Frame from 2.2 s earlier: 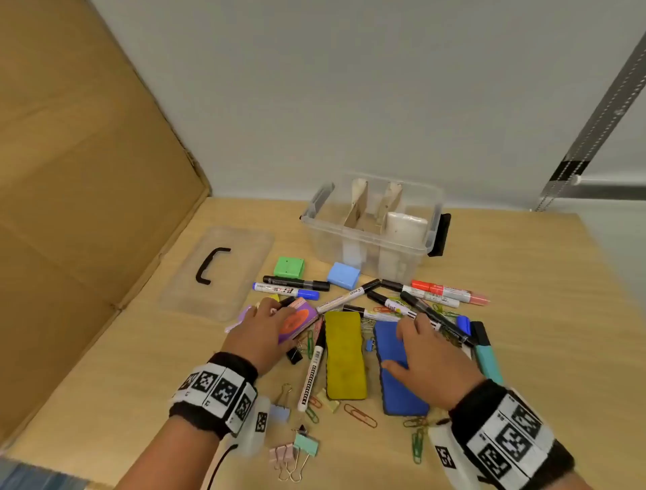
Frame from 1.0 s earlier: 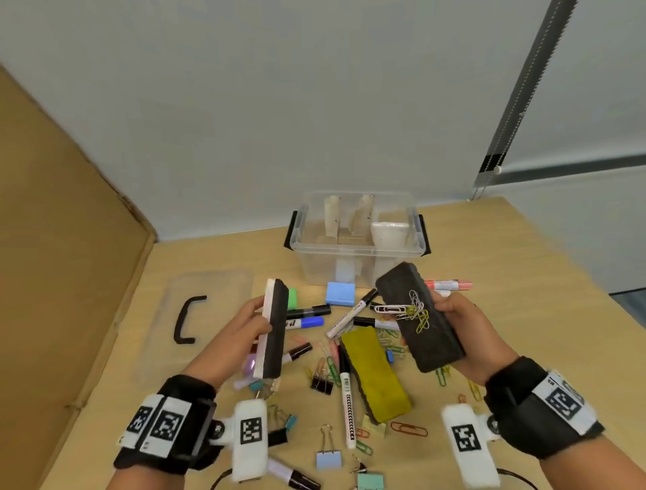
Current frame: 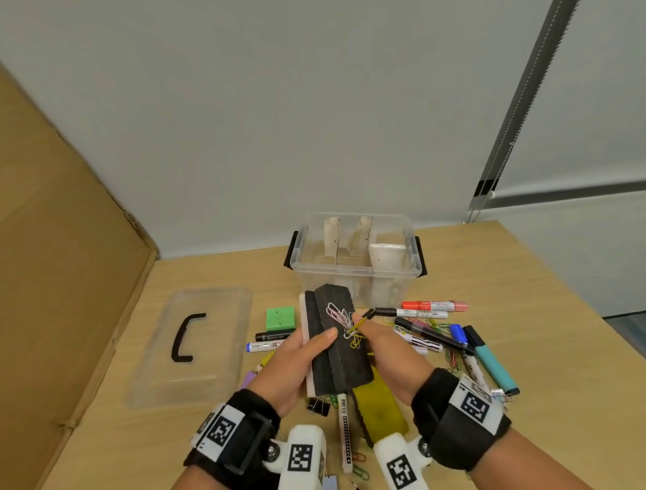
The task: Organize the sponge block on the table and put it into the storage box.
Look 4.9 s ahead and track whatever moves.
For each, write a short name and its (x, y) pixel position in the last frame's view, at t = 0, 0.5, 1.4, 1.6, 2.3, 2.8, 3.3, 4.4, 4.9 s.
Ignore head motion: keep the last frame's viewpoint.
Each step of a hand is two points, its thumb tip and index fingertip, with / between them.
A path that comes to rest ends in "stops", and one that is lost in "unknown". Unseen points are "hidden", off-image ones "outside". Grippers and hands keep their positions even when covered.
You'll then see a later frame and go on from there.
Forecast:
purple and orange patterned eraser block: (308, 343) (286, 340) (291, 344) (299, 344) (284, 353) (294, 355) (246, 369) (272, 354) (322, 361)
blue sponge block with dark backing: (340, 338) (314, 333) (317, 339) (325, 343) (310, 347) (318, 351) (272, 359) (293, 345) (334, 350)
yellow sponge block with dark backing: (378, 404) (378, 404) (378, 404) (378, 404) (378, 404) (378, 404) (369, 396) (397, 327) (362, 342)
bunch of yellow paper clips: (354, 334) (327, 331) hidden hidden hidden hidden hidden hidden hidden
white paper clip: (340, 317) (311, 310) (316, 323) (326, 325) hidden hidden hidden hidden hidden
pale pink paper clip: (336, 312) (306, 305) (312, 311) (320, 313) (308, 326) (329, 335) hidden hidden hidden
bright pink paper clip: hidden hidden hidden hidden hidden hidden hidden (396, 340) (367, 341)
yellow paper clip: hidden hidden hidden hidden hidden hidden hidden (393, 348) (373, 349)
left hand: (335, 334)/(342, 322) (306, 315)/(323, 310) (307, 323)/(320, 317) (318, 324)/(334, 317) (301, 332)/(314, 326) (312, 336)/(324, 330) (262, 345)/(278, 341) (301, 337)/(303, 333) (365, 347)/(351, 330)
right hand: (351, 317)/(330, 327) (356, 304)/(350, 284) (349, 340)/(341, 320) (326, 333)/(320, 308) (374, 346)/(367, 334) (327, 339)/(329, 337) (357, 395)/(369, 359) (401, 301)/(404, 289) (338, 297)/(342, 277)

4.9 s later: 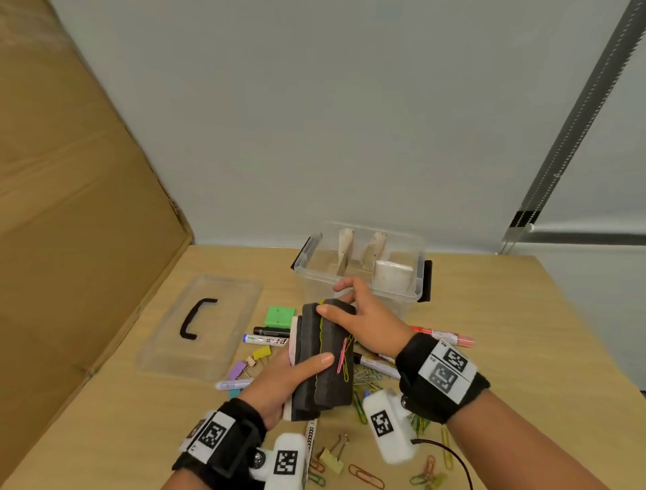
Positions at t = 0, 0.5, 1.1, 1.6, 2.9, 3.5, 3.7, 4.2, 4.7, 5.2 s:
purple and orange patterned eraser block: (296, 364) (281, 354) (279, 346) (282, 349) (265, 259) (267, 269) (267, 268) (265, 269) (258, 272) (259, 276)
blue sponge block with dark backing: (309, 356) (291, 351) (289, 345) (295, 349) (281, 257) (285, 277) (285, 278) (285, 279) (277, 281) (279, 283)
yellow sponge block with dark backing: (334, 354) (320, 340) (317, 338) (319, 344) (339, 214) (320, 268) (321, 271) (319, 269) (317, 268) (317, 275)
bright pink paper clip: (342, 355) (324, 338) (326, 339) (332, 340) hidden hidden hidden hidden hidden hidden
yellow paper clip: (346, 364) (332, 343) hidden hidden hidden hidden hidden hidden hidden hidden
left hand: (336, 359)/(332, 341) (320, 345)/(324, 332) (318, 346)/(320, 330) (326, 352)/(319, 328) (295, 252)/(287, 241) (290, 268)/(293, 265) (290, 269)/(293, 264) (291, 271)/(291, 264) (285, 272)/(282, 264) (284, 268)/(286, 263)
right hand: (319, 306)/(331, 287) (338, 332)/(339, 329) (358, 345)/(353, 343) (327, 345)/(330, 338) (345, 208)/(364, 183) (314, 263)/(322, 263) (316, 259)/(323, 259) (315, 254)/(316, 252) (315, 253)/(323, 252) (318, 262)/(324, 257)

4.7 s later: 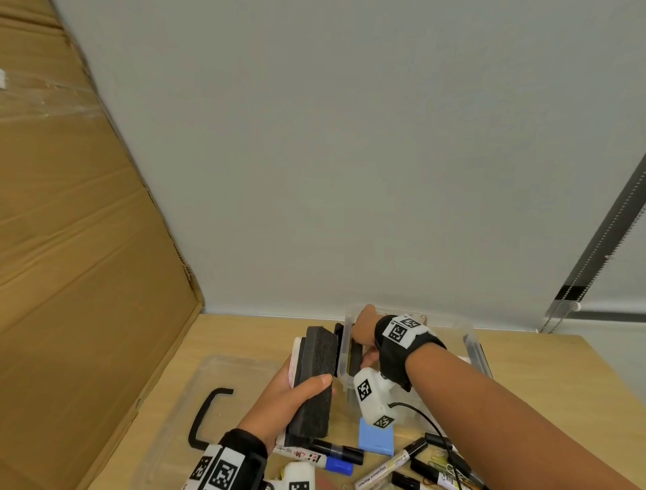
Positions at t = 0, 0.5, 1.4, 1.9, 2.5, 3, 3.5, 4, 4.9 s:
purple and orange patterned eraser block: (297, 374) (298, 379) (322, 362) (331, 363) (331, 366) (331, 364) (358, 367) (374, 328) (354, 356)
blue sponge block with dark backing: (316, 382) (318, 384) (374, 322) (358, 357) (357, 356) (364, 360) (376, 370) stops
left hand: (331, 377)/(323, 360) (330, 372)/(327, 359) (337, 347)/(328, 323) (346, 363)/(339, 337) (344, 363)/(338, 336) (344, 363)/(338, 336) (356, 344)/(339, 309) (354, 346)/(346, 318) (349, 362)/(340, 334)
right hand: (353, 339)/(358, 335) (356, 350)/(359, 340) (372, 295)/(374, 269) (354, 335)/(362, 330) (364, 336)/(364, 326) (367, 341)/(372, 341) (345, 329)/(339, 322) (379, 287)/(381, 285) (355, 334)/(357, 326)

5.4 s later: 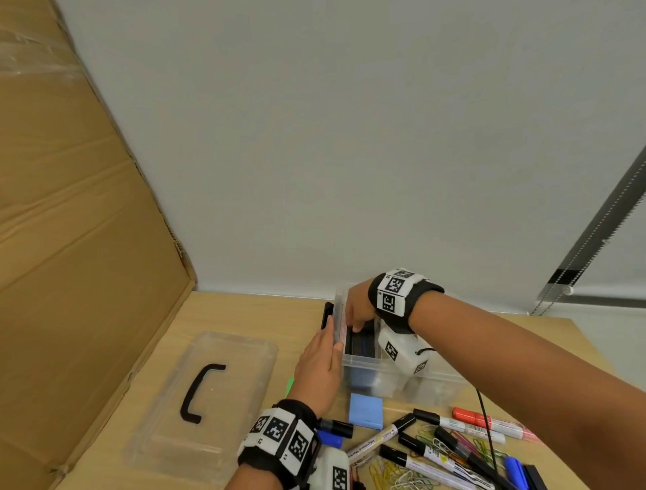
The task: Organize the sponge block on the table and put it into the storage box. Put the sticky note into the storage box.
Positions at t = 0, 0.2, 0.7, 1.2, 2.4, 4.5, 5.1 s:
small green sticky note block: (290, 386) (290, 386) (290, 386) hidden (300, 402) (353, 356) (363, 371)
small light blue sticky note block: (365, 411) (365, 411) (365, 411) (365, 411) (229, 430) (244, 410) (358, 351)
left hand: (342, 341)/(333, 312) (342, 341)/(333, 312) (341, 341)/(333, 312) (349, 346)/(342, 314) (240, 428)/(238, 392) (260, 419)/(244, 371) (375, 358)/(349, 298)
right hand: (353, 328)/(356, 319) (359, 325)/(358, 318) (346, 347)/(361, 341) (375, 318)/(353, 319) (319, 417)/(295, 380) (353, 344)/(355, 332) (351, 347)/(340, 330)

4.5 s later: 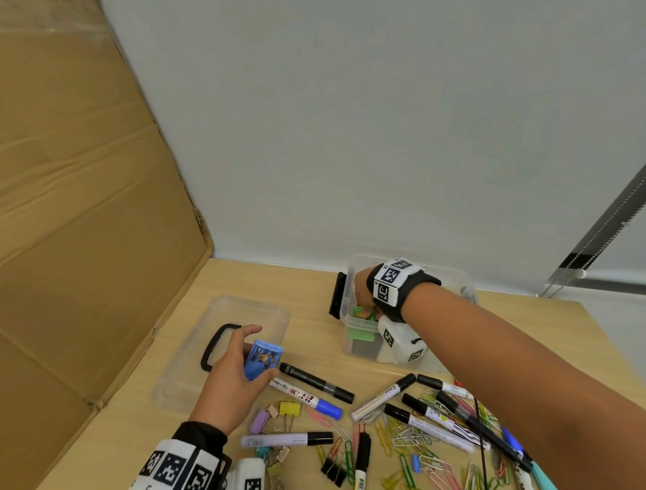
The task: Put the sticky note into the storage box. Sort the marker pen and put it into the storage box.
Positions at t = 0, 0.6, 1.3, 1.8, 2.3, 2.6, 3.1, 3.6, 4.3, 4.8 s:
small light blue sticky note block: (262, 359) (367, 306) (364, 301) stops
white marker with black cap: (383, 397) (383, 397) (383, 397) (383, 397) (383, 397) (367, 415) (401, 356) (401, 296) (396, 316) (396, 316)
white marker with blue cap: (305, 398) (305, 398) (305, 398) (305, 398) (305, 398) (305, 398) (332, 401) (342, 380) (380, 336) (404, 287)
black marker with grey band: (316, 383) (316, 383) (316, 383) (316, 383) (316, 383) (332, 392) (330, 386) (329, 369) (356, 324) (327, 342)
left hand: (275, 371)/(262, 328) (386, 320)/(364, 264) (365, 303)/(355, 273) (364, 302)/(352, 274) (315, 388)/(333, 363) (309, 396)/(327, 369) (309, 392)/(314, 383) (324, 378)/(332, 366) (373, 339)/(378, 319) (331, 362)/(330, 340)
right hand: (364, 312)/(365, 301) (364, 308)/(353, 292) (355, 292)/(367, 286) (368, 274)/(361, 267) (377, 393)/(360, 386) (376, 401)/(361, 391) (397, 355)/(387, 329) (408, 293)/(404, 289) (366, 364)/(359, 336) (401, 302)/(405, 294)

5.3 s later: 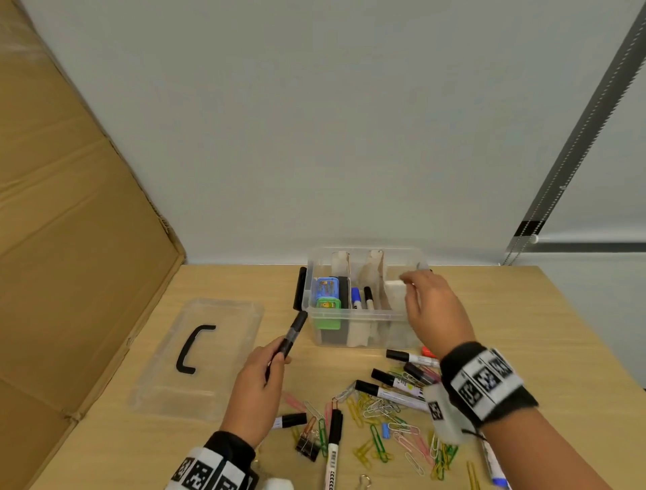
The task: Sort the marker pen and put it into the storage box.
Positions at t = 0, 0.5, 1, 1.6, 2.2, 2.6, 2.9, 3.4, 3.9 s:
black marker with grey band: (287, 345) (368, 267) (372, 298) stops
white marker with black cap: (392, 396) (392, 396) (392, 396) (413, 407) (315, 354) (302, 362) (306, 375) (370, 287) (370, 301)
white printed marker with black cap: (399, 384) (399, 384) (399, 384) (421, 392) (415, 380) (373, 281) (362, 300) stops
left hand: (281, 353)/(291, 333) (368, 293)/(366, 265) (393, 347)/(399, 341) (392, 393)/(401, 383) (319, 363)/(326, 354) (304, 373)/(315, 363) (307, 385)/(322, 373) (357, 306)/(379, 291) (343, 329)/(353, 326)
right hand: (406, 287)/(400, 276) (423, 321)/(427, 295) (430, 331)/(429, 293) (432, 391)/(422, 377) (417, 371)/(418, 365) (379, 277)/(381, 270) (380, 293)/(373, 289) (426, 309)/(436, 286) (428, 309)/(437, 285)

